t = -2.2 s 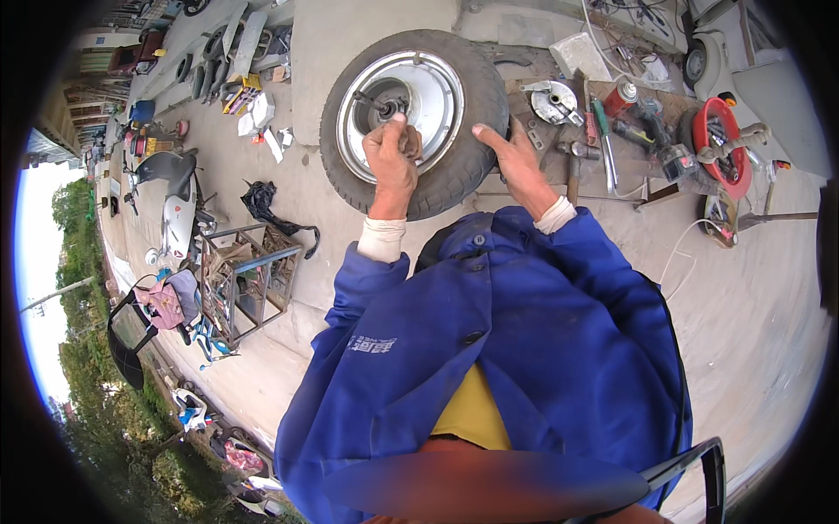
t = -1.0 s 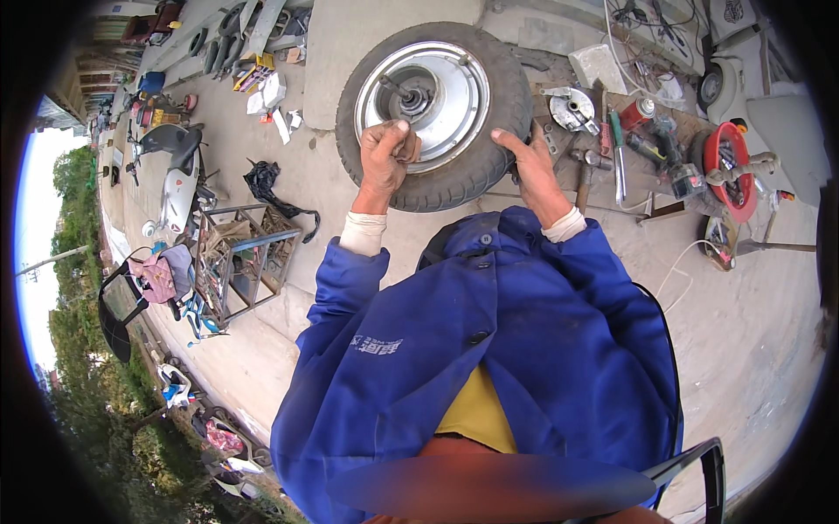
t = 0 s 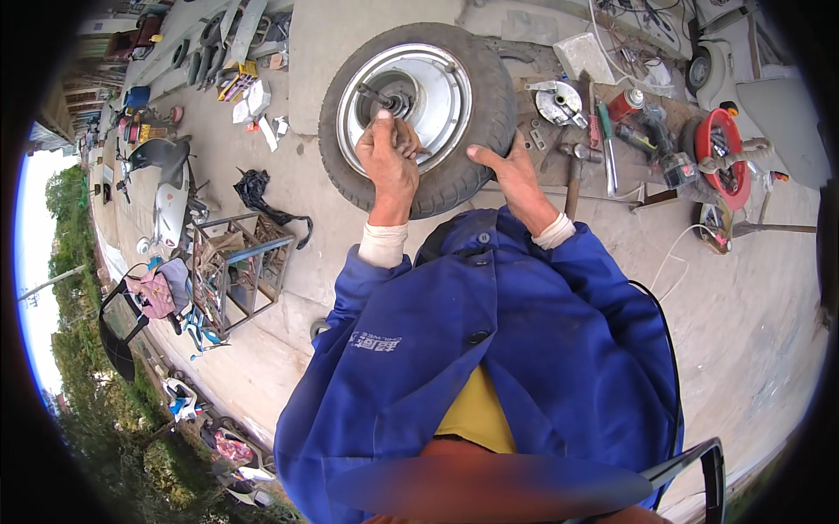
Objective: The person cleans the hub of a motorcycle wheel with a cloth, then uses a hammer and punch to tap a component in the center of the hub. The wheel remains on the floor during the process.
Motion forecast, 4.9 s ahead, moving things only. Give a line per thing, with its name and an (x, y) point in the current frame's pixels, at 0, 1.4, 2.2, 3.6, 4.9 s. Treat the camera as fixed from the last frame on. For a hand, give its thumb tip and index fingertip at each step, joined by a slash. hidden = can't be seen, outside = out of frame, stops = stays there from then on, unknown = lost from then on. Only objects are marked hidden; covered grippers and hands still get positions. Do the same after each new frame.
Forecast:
ball-peen hammer with wooden handle: (575, 174) (575, 174) (576, 175) (588, 197) (590, 212)
left hand: (382, 109)/(389, 143) (411, 123)/(415, 141) (537, 206)/(532, 195) (491, 195)/(487, 193) (626, 121)/(607, 116)

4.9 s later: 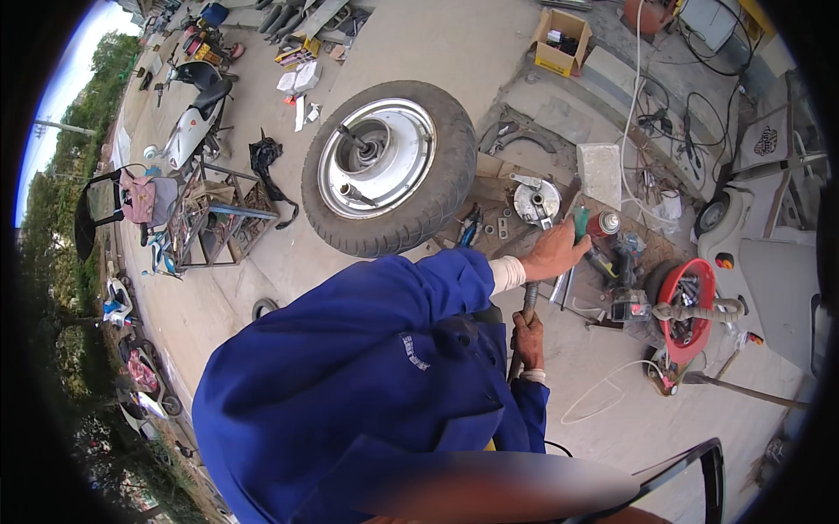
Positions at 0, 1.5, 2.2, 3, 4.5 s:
ball-peen hammer with wooden handle: (528, 312) (329, 9) (208, 58) (176, 45) (219, 45)
green-handled screwdriver: (577, 240) (316, 101) (324, 93) (287, 94) (330, 85)
left hand: (588, 240)/(574, 229) (341, 80)/(349, 101) (347, 78)/(356, 95) (317, 69)/(321, 94) (360, 67)/(365, 88)
right hand: (514, 315)/(517, 314) (351, 49)/outside (273, 61)/(271, 7) (239, 32)/outside (288, 38)/outside

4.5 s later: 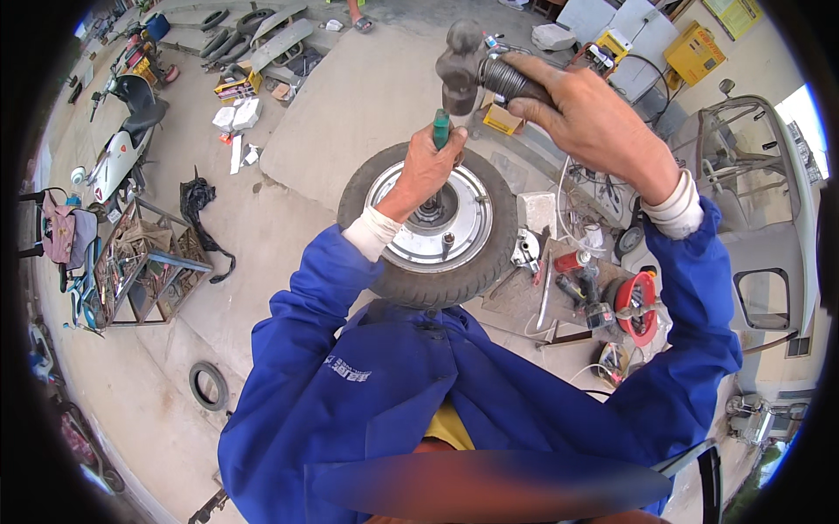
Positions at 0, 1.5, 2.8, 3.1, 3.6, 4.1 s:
ball-peen hammer with wooden handle: (505, 79) (474, 69) (473, 80) (511, 74) (513, 96) (548, 23)
green-handled screwdriver: (439, 139) (431, 138) (420, 148) (424, 145) (442, 153) (446, 155)
left hand: (466, 130)/(458, 149) (450, 126)/(440, 144) (443, 138)/(434, 155) (452, 135)/(441, 155) (468, 144)/(457, 161) (467, 147)/(455, 164)
right hand: (514, 103)/(509, 56) (490, 96)/(479, 47) (493, 105)/(480, 55) (519, 104)/(528, 52) (523, 124)/(517, 74) (538, 76)/(540, 15)

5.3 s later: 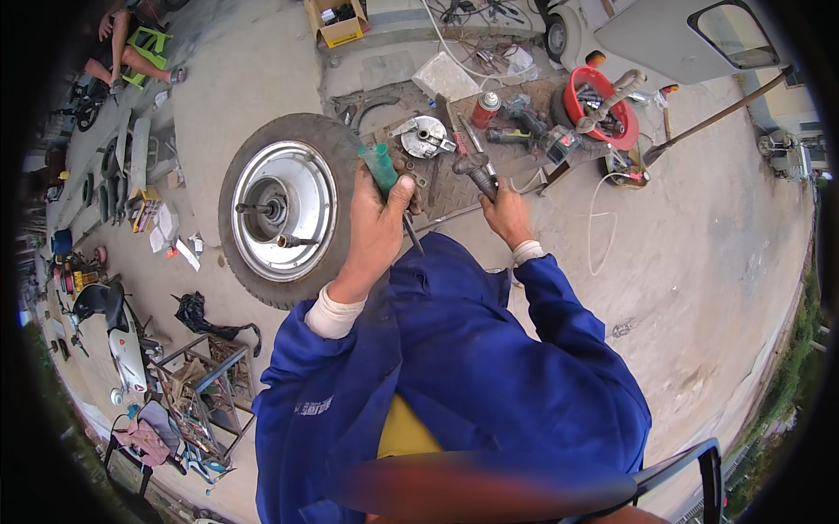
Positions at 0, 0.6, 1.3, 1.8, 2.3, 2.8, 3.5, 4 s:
ball-peen hammer with wooden handle: (482, 179) (473, 193) (439, 205) stops
green-handled screwdriver: (392, 191) (396, 181) (472, 141) (467, 144) (452, 144) stops
L-shaped metal socket wrench: (294, 241) (294, 241) (292, 247) (303, 233) (303, 238) (296, 250) (278, 260) (280, 259)
left hand: (406, 173)/(398, 164) (389, 159)/(395, 160) (307, 254)/(289, 247) (292, 217)/(305, 244) (290, 219)/(300, 243) (281, 231)/(292, 260) (267, 246)/(280, 262) (267, 241)/(277, 263)
right hand: (483, 196)/(494, 178) (449, 198)/(450, 180) (484, 168)/(486, 156) (470, 165)/(481, 149) (357, 150)/(371, 134) (359, 176)/(379, 154) (359, 212)/(379, 180) (357, 211)/(376, 180)

